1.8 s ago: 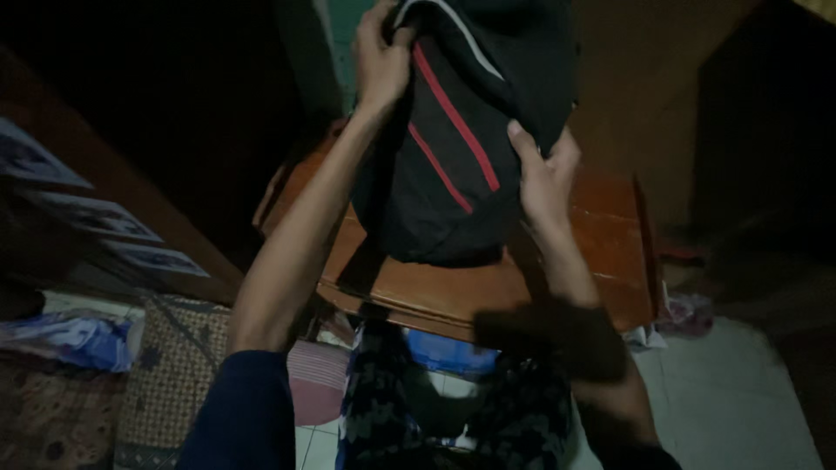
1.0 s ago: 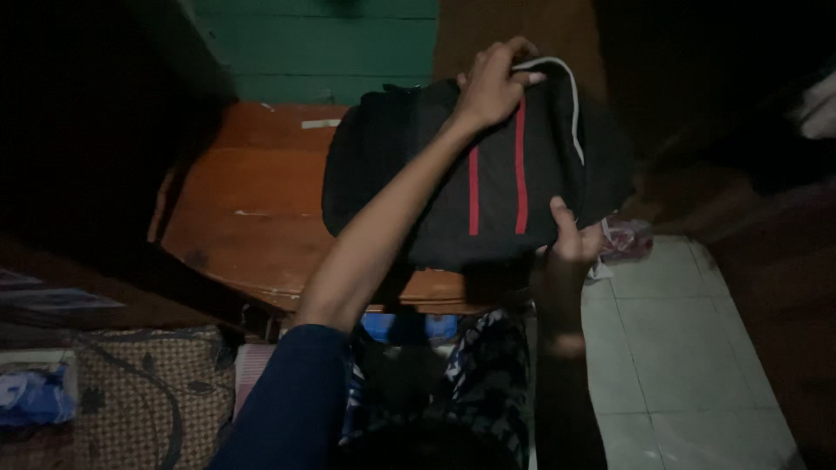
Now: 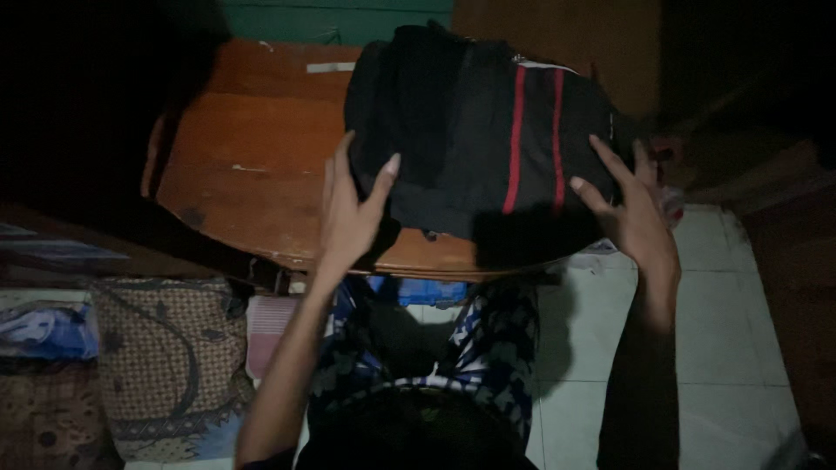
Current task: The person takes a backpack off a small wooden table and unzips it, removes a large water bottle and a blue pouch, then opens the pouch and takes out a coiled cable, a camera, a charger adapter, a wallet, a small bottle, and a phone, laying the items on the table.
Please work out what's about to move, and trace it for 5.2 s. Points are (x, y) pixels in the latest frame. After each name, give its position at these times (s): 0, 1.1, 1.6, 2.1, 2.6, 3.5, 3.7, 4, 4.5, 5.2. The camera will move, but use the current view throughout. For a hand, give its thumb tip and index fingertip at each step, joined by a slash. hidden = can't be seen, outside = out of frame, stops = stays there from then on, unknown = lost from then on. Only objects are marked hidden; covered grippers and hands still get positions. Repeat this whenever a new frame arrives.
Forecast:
black backpack with red stripes: (486, 150) (473, 163) (481, 173) (478, 171) (537, 162) (530, 164) (534, 161) (534, 161) (526, 157) (528, 157)
left hand: (394, 161)/(348, 129) (358, 73)/(360, 66) (352, 139)/(342, 146) (393, 145)/(356, 125) (452, 109)/(429, 71) (442, 149)/(402, 118) (458, 168)/(443, 132) (591, 204)/(600, 163) (591, 210)/(598, 160) (589, 197)/(599, 162)
right hand: (571, 185)/(597, 137) (527, 288)/(538, 266) (566, 103)/(593, 83) (532, 115)/(536, 98) (620, 127)/(628, 92) (636, 201)/(641, 185) (650, 195)/(662, 179) (628, 164)/(637, 146) (622, 179)/(622, 175) (606, 248)/(610, 242)

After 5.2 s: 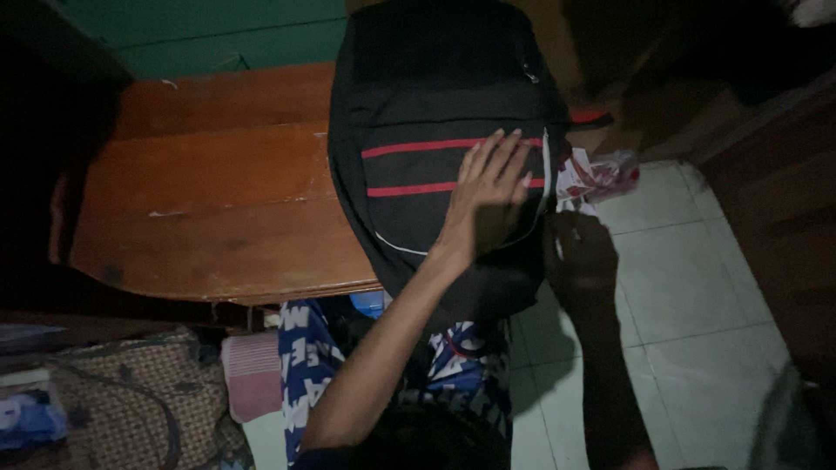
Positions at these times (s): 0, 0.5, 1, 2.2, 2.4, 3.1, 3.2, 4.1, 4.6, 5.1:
left hand: (525, 179)/(528, 142) (532, 189)/(531, 148) (459, 296)/(463, 250) (404, 245)/(401, 242) (361, 220)/(359, 219) (364, 193)/(361, 193) (361, 187)/(356, 188) (404, 205)/(385, 174) (436, 233)/(425, 189) (432, 215)/(424, 187)
right hand: (551, 228)/(553, 222) (500, 283)/(503, 270) (477, 285)/(483, 262) (537, 242)/(527, 237) (540, 237)/(536, 231) (442, 240)/(433, 220) (447, 240)/(439, 219) (493, 243)/(478, 214) (604, 46)/(600, 43) (582, 15)/(585, 11)

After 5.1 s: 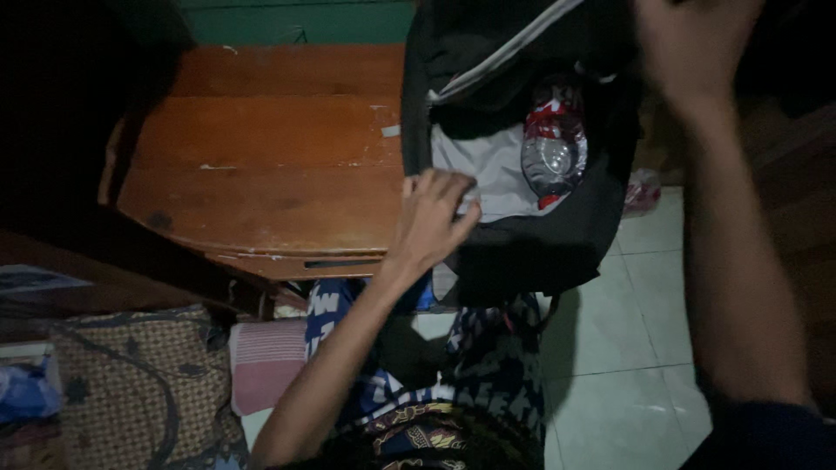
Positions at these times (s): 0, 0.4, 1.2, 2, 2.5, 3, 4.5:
black backpack with red stripes: (516, 124) (512, 142) (501, 148) (502, 163) (506, 156) (503, 156) (502, 139)
large water bottle with red label: (554, 141) (554, 141) (554, 141) (554, 141) (554, 141) (554, 141) (579, 177)
left hand: (480, 203)/(473, 175) (463, 73)/(488, 18) unknown
right hand: (655, 13)/(657, 11) (615, 57)/(630, 30) (575, 80)/(564, 24) (565, 94)/(562, 41) (582, 88)/(568, 35) (577, 100)/(569, 45) (573, 230)/(603, 217)

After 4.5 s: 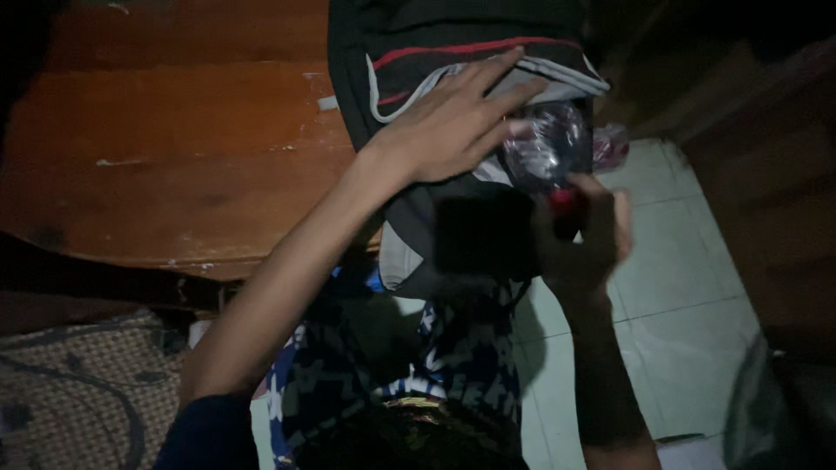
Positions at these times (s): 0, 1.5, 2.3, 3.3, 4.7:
black backpack with red stripes: (464, 98) (494, 83) stops
large water bottle with red label: (546, 141) (268, 60) (28, 29) outside outside
left hand: (521, 129)/(544, 75) (321, 96)/outside (136, 145)/(39, 84) (73, 32)/outside (36, 3)/outside
right hand: (542, 201)/(573, 184) (316, 204)/(341, 93) (128, 164)/(134, 77) (118, 66)/outside (107, 44)/outside

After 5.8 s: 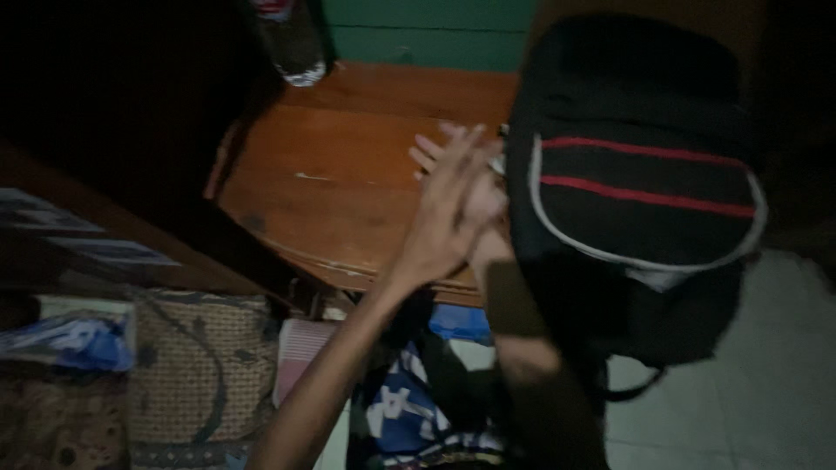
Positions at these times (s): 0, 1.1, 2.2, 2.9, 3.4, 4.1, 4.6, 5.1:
black backpack with red stripes: (634, 176) (614, 183) (610, 188) (609, 178) (617, 174) (618, 170) (631, 214) (630, 188)
blue zippered pouch: hidden hidden (610, 101) (610, 101) (610, 101) (619, 103) (720, 126) (688, 106)
left hand: (485, 200)/(488, 149) (654, 56)/(660, 30) (586, 21)/outside (573, 33)/(599, 5) (582, 63)/(609, 38) (594, 51)/(624, 22) (571, 94)/(601, 72) (507, 67)/(534, 112)
right hand: (480, 140)/(445, 118) (641, 232)/(637, 217) (671, 111)/(684, 59) (661, 53)/(670, 9) (630, 77)/(641, 59) (676, 104)/(676, 65) outside outside

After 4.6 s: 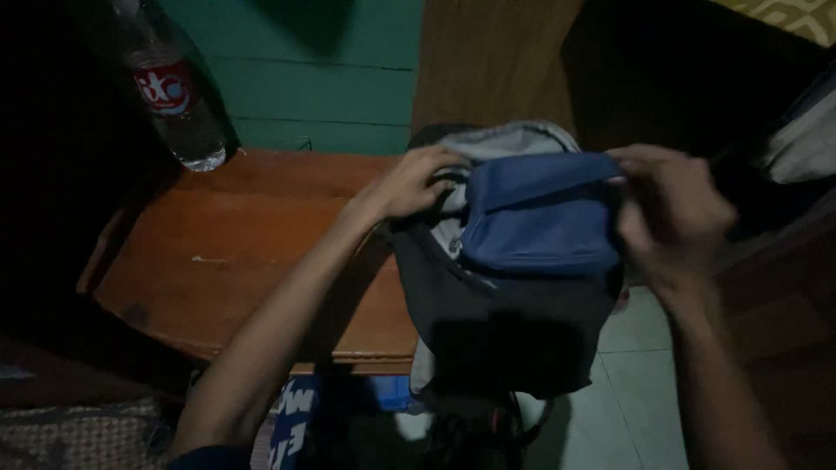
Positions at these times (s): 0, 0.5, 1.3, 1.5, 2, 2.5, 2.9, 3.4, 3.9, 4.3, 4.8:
black backpack with red stripes: (507, 281) (499, 260) (499, 260) (499, 260) (499, 260) (499, 260) (499, 260) (499, 260) (493, 268) (521, 290) (552, 298)
blue zippered pouch: (541, 215) (515, 202) (277, 259) (270, 267) stops
left hand: (448, 185)/(468, 169) (382, 173)/(416, 202) (220, 244)/(243, 248) (221, 256)/(232, 246) (299, 309)/(298, 282) (464, 342)/(461, 287) (461, 356)/(453, 306) (461, 402)/(472, 326) (445, 360)/(452, 327) (522, 406)/(527, 371) (603, 455)/(624, 398)
right hand: (624, 185)/(621, 164) (636, 158)/(643, 121) (316, 214)/(316, 201) (313, 242)/(313, 224) (421, 301)/(421, 259) (507, 337)/(521, 289) (510, 343)/(516, 309) (513, 344)/(518, 314) (573, 396)/(570, 394) (550, 394)/(548, 376) (648, 322)/(670, 279)

